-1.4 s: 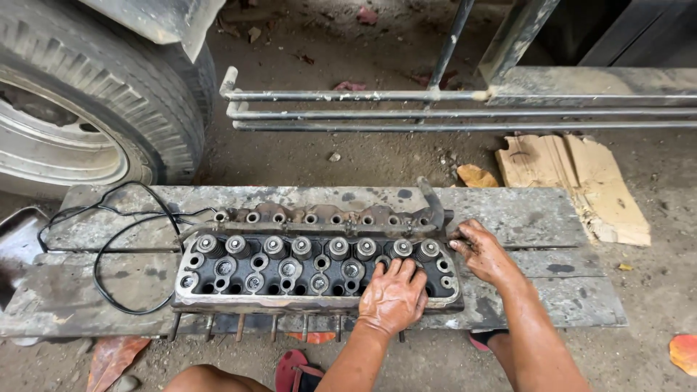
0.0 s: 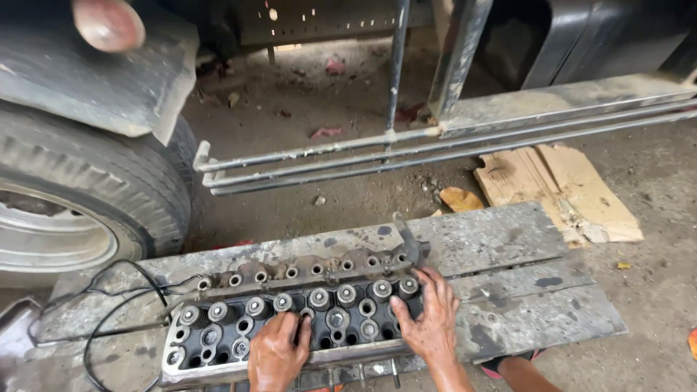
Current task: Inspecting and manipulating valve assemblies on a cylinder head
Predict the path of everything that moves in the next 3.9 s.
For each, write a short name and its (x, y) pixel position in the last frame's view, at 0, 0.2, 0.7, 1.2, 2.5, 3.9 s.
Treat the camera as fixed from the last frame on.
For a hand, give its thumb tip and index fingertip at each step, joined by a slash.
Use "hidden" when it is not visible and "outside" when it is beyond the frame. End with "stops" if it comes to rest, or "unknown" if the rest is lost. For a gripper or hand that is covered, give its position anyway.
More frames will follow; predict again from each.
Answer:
right hand: (392, 300)/(413, 272) (398, 298)/(417, 272) (331, 285)/(324, 268) (331, 284)/(315, 261) (337, 286)/(329, 268) (330, 272)/(335, 266)

